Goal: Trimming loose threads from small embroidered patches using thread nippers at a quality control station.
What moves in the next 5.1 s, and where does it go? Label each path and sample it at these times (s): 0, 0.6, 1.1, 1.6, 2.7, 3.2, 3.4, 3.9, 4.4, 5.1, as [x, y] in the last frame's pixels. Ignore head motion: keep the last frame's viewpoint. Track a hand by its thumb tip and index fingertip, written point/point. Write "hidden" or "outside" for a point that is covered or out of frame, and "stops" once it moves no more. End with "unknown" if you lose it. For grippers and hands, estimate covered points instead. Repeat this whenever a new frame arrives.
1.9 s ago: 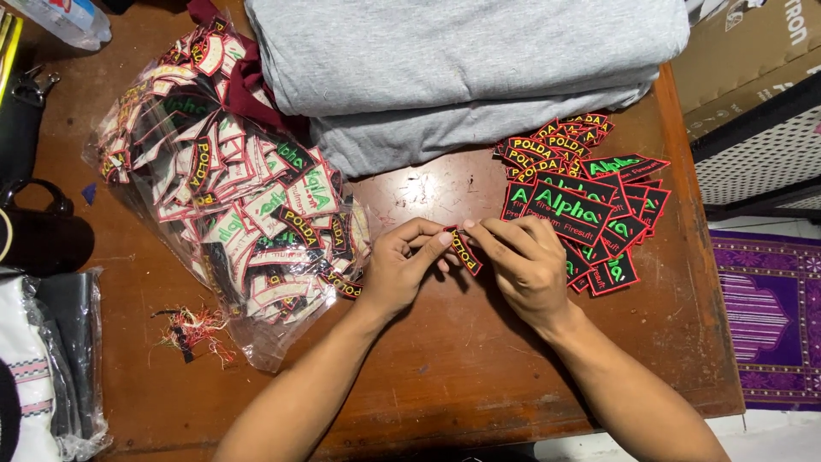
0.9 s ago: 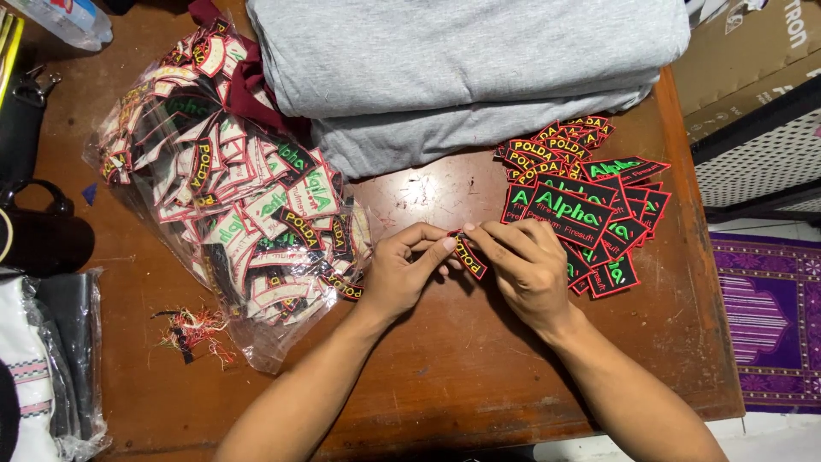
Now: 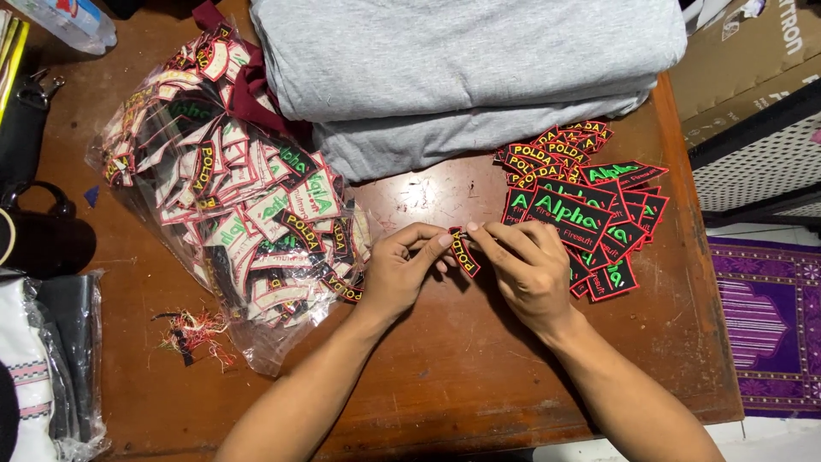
yellow-handled thread nippers: hidden hidden hidden [497, 232] [504, 245] [504, 233] [502, 237] [477, 237] stops
left hand: [449, 235]/[455, 236] [446, 235]/[454, 239] [446, 236]/[452, 242] [452, 238]/[456, 243] [456, 250]/[464, 243] [450, 242]/[453, 233] stops
right hand: [487, 242]/[470, 230] [481, 245]/[467, 236] [478, 243]/[466, 235] [495, 226]/[475, 224] [472, 243]/[471, 239] [501, 226]/[484, 223] [502, 228]/[485, 219] [477, 243]/[472, 228] stops

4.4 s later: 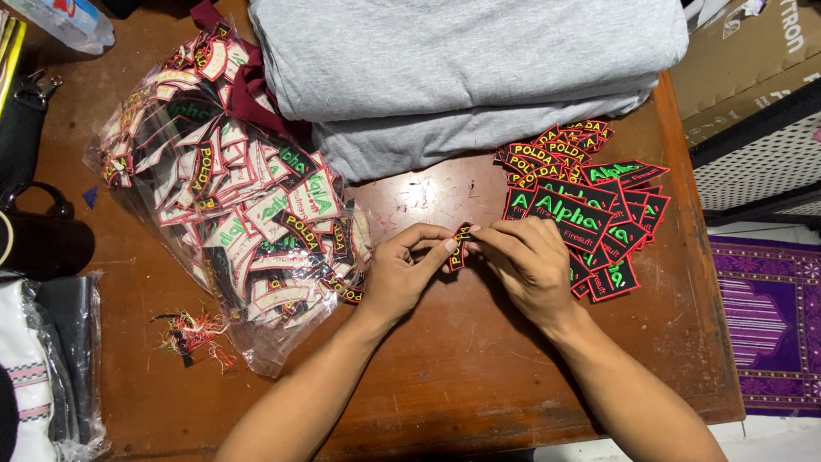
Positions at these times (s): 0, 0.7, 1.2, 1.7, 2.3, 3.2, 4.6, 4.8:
yellow-handled thread nippers: [477, 239] [474, 238] [473, 238] [479, 238] [507, 236] [481, 239] [474, 239] [473, 240]
right hand: [477, 243]/[472, 233] [476, 246]/[470, 235] [477, 249]/[470, 236] [472, 244]/[472, 223] [519, 204]/[483, 207] [471, 244]/[470, 219] [474, 243]/[467, 223] [472, 245]/[463, 228]

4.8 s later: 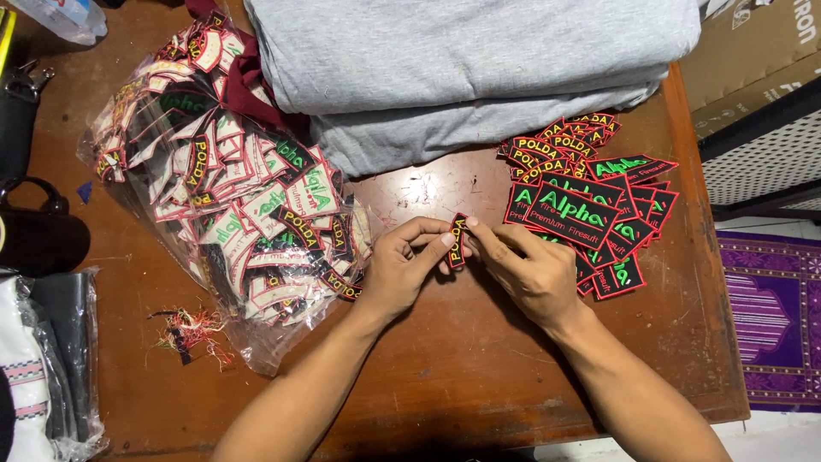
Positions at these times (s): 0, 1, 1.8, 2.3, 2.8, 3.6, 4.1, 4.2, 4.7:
yellow-handled thread nippers: [476, 237] [473, 237] [473, 237] [476, 240] [474, 240] [477, 239] [477, 240] [477, 240] [492, 233]

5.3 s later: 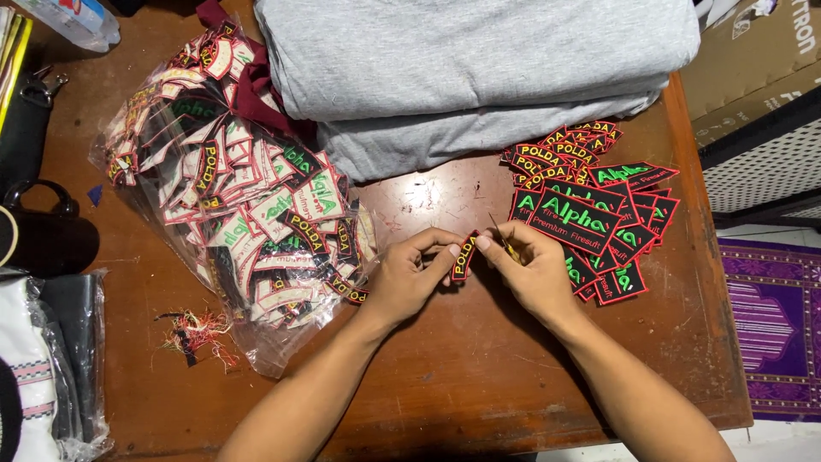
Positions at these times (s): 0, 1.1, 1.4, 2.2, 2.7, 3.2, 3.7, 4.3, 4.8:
curved black POLDA patch with red border: [464, 257] [447, 235] [445, 234] [445, 235] [446, 236] stops
yellow-handled thread nippers: [509, 248] [500, 248] [494, 250] [496, 248] [495, 249] [492, 239] stops
left hand: [456, 249]/[467, 242] [449, 235]/[452, 230] [451, 236]/[452, 232] [452, 236]/[454, 234] [453, 237]/[456, 233] [449, 236]/[452, 232] [454, 238]/[457, 236] stops
right hand: [481, 244]/[482, 241] [478, 245]/[480, 213] [478, 244]/[473, 224] [473, 243]/[471, 224] [473, 245]/[470, 224] [481, 248]/[474, 235] stops

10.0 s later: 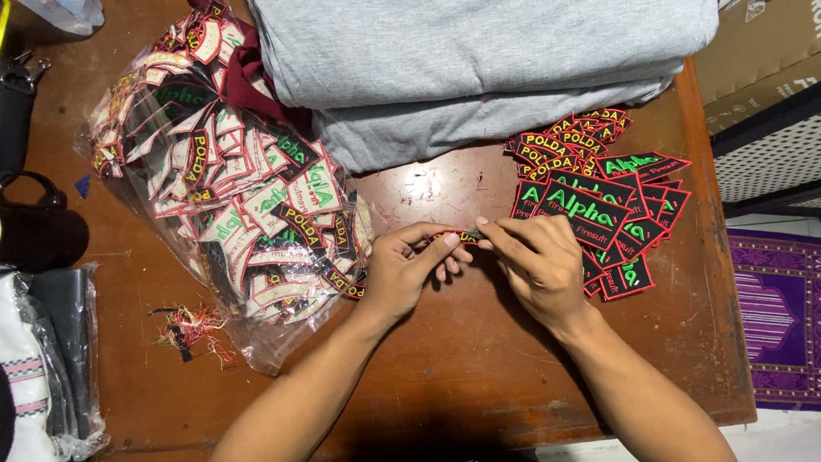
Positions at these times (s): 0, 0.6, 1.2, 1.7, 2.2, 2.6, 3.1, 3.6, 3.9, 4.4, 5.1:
yellow-handled thread nippers: [489, 236] [489, 237] [484, 238] [483, 238] [485, 236] [485, 237] [488, 232] [498, 221] [506, 241] [505, 232] [505, 245]
left hand: [456, 238]/[463, 233] [456, 238]/[463, 233] [456, 238]/[463, 233] [456, 239]/[463, 236] [457, 239]/[464, 234] [458, 239]/[465, 234] [457, 237]/[463, 232] [460, 238]/[466, 234] [464, 244]/[472, 239] [445, 228]/[463, 211] [450, 236]/[465, 210]
right hand: [487, 239]/[480, 229] [487, 241]/[480, 227] [483, 242]/[477, 229] [482, 242]/[477, 230] [484, 243]/[478, 231] [482, 242]/[477, 230] [483, 236]/[478, 218] [495, 229]/[488, 207] [475, 247]/[477, 235] [518, 223]/[496, 204] [477, 239]/[478, 217]

